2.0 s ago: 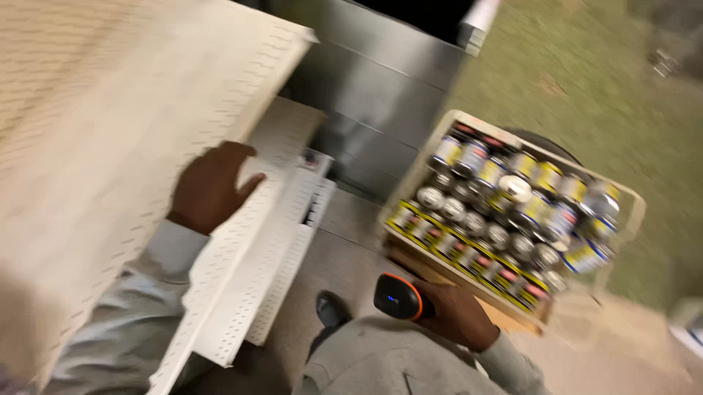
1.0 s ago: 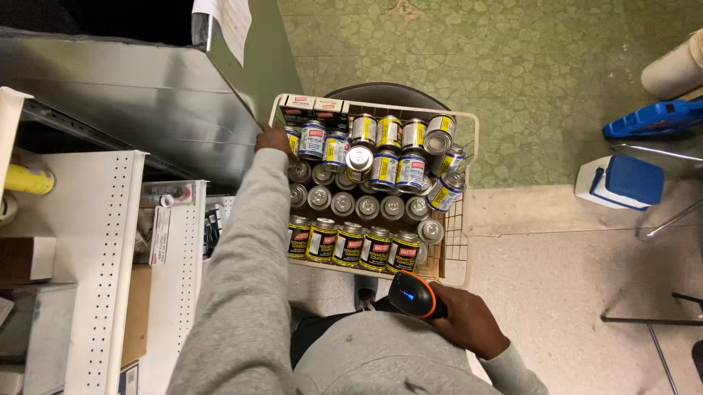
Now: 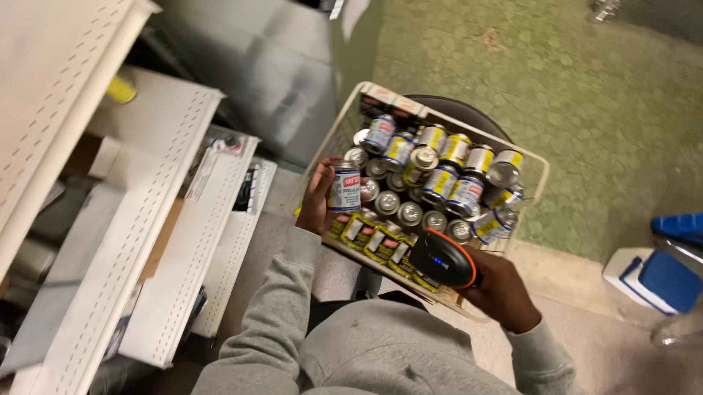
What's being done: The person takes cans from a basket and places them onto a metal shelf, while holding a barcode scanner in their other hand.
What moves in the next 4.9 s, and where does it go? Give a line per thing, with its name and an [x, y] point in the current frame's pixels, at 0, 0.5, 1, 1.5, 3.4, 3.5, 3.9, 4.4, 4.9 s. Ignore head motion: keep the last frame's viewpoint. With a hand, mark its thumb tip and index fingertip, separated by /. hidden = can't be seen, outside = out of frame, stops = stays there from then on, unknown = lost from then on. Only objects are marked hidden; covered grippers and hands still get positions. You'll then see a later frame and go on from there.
black and orange barcode scanner: [444, 260] [372, 270] [296, 280] [223, 288] hidden hidden [348, 271] [414, 286] [434, 274]
blue-labelled Masters can: [345, 187] [238, 237] [146, 283] [40, 336] outside outside hidden hidden hidden
blue-labelled Masters can: [398, 150] [398, 150] [398, 150] [398, 150] [398, 150] [398, 150] [398, 150] [398, 150] [379, 169]
left hand: [332, 170]/[338, 160] [230, 213]/[264, 202] [142, 257]/[184, 239] [52, 307]/[99, 274] outside outside [300, 183]/[298, 171] [393, 151]/[367, 149] [374, 167]/[374, 171]
right hand: [445, 283]/[443, 251] [381, 290]/[380, 265] [312, 297]/[302, 275] [243, 292]/[220, 282] unknown

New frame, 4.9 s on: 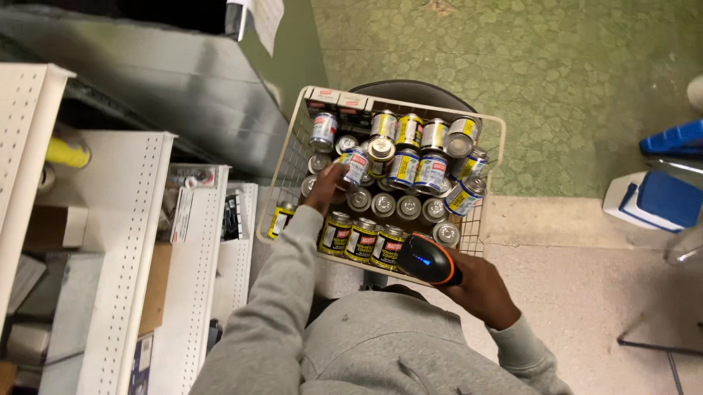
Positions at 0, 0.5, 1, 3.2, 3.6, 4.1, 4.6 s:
black and orange barcode scanner: [428, 260] [404, 253] [364, 251] [276, 275] [304, 281] [384, 278] [411, 283]
blue-labelled Masters can: [353, 168] [324, 199] [258, 234] outside hidden hidden hidden
left hand: [347, 167]/[350, 171] [314, 199]/[323, 196] [249, 237]/[259, 225] outside [65, 239]/[62, 237] [325, 143]/[313, 127] [328, 142]/[309, 121]
right hand: [426, 283]/[426, 248] [408, 271]/[417, 259] [377, 269]/[362, 245] [308, 296]/[287, 276] [322, 299]/[305, 276] [389, 304]/[391, 271] [410, 302]/[420, 284]

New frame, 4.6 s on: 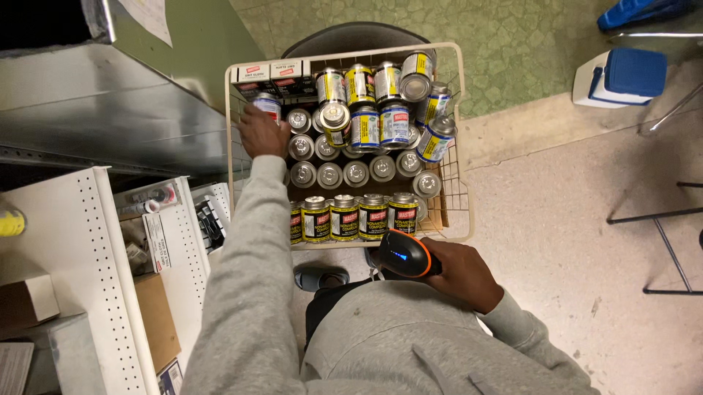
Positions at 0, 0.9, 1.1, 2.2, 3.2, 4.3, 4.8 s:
black and orange barcode scanner: [406, 255] [391, 243] [379, 245] [344, 263] [295, 278] hidden hidden
blue-labelled Masters can: [266, 110] [260, 190] [249, 207] [226, 257] [168, 326] outside outside
left hand: [279, 125]/[249, 108] [245, 185]/[263, 176] [232, 202]/[253, 189] [202, 254]/[225, 235] [147, 333]/[169, 305] outside outside
right hand: [410, 274]/[416, 253] [392, 263]/[393, 245] [384, 263]/[381, 244] [361, 277]/[348, 255] [322, 288]/[298, 271] unknown

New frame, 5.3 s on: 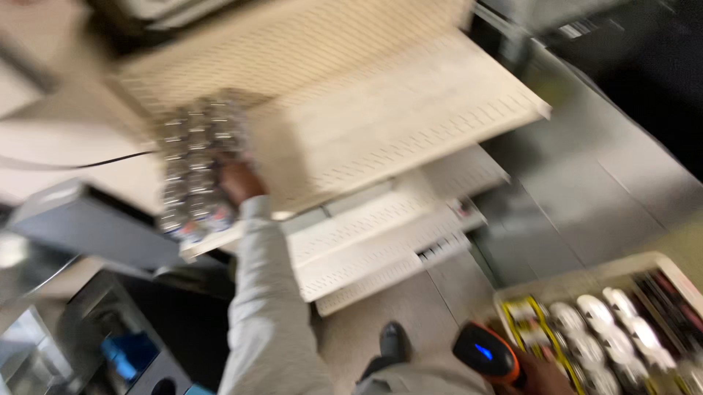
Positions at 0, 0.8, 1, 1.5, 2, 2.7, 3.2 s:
blue-labelled Masters can: outside outside outside outside outside [604, 324] [524, 265]
left hand: [244, 164]/[214, 154] [563, 319]/[570, 309] outside/[635, 390] outside [668, 392]/outside [587, 314]/[583, 319] [507, 263]/[518, 262]

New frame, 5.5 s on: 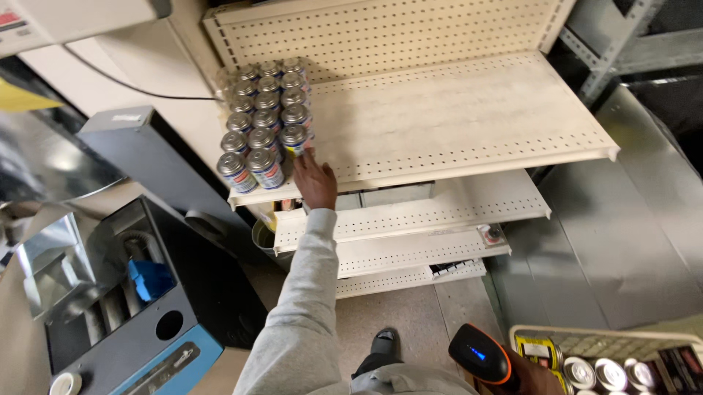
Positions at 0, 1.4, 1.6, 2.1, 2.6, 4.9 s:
black and orange barcode scanner: [481, 354] outside outside outside outside hidden
blue-labelled Masters can: outside outside outside outside outside [286, 167]
left hand: [323, 166]/[310, 148] outside outside outside outside [341, 179]/[328, 174]
right hand: outside/[490, 364] outside outside outside outside unknown

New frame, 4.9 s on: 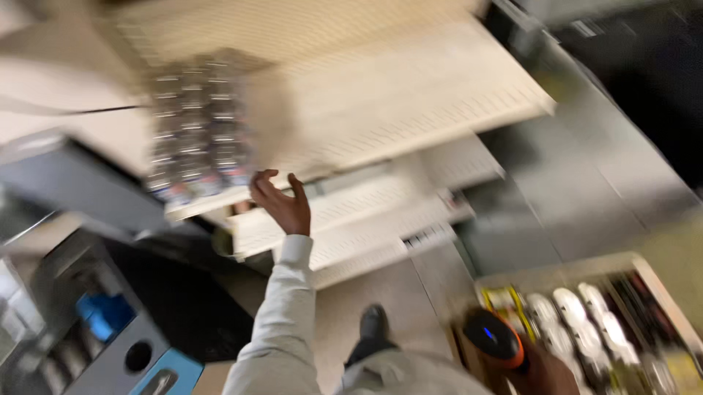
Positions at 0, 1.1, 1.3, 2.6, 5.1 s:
blue-labelled Masters can: outside outside outside [571, 327] [247, 58]
left hand: [294, 174]/[279, 173] outside outside [562, 316]/[566, 321] [306, 69]/[298, 47]

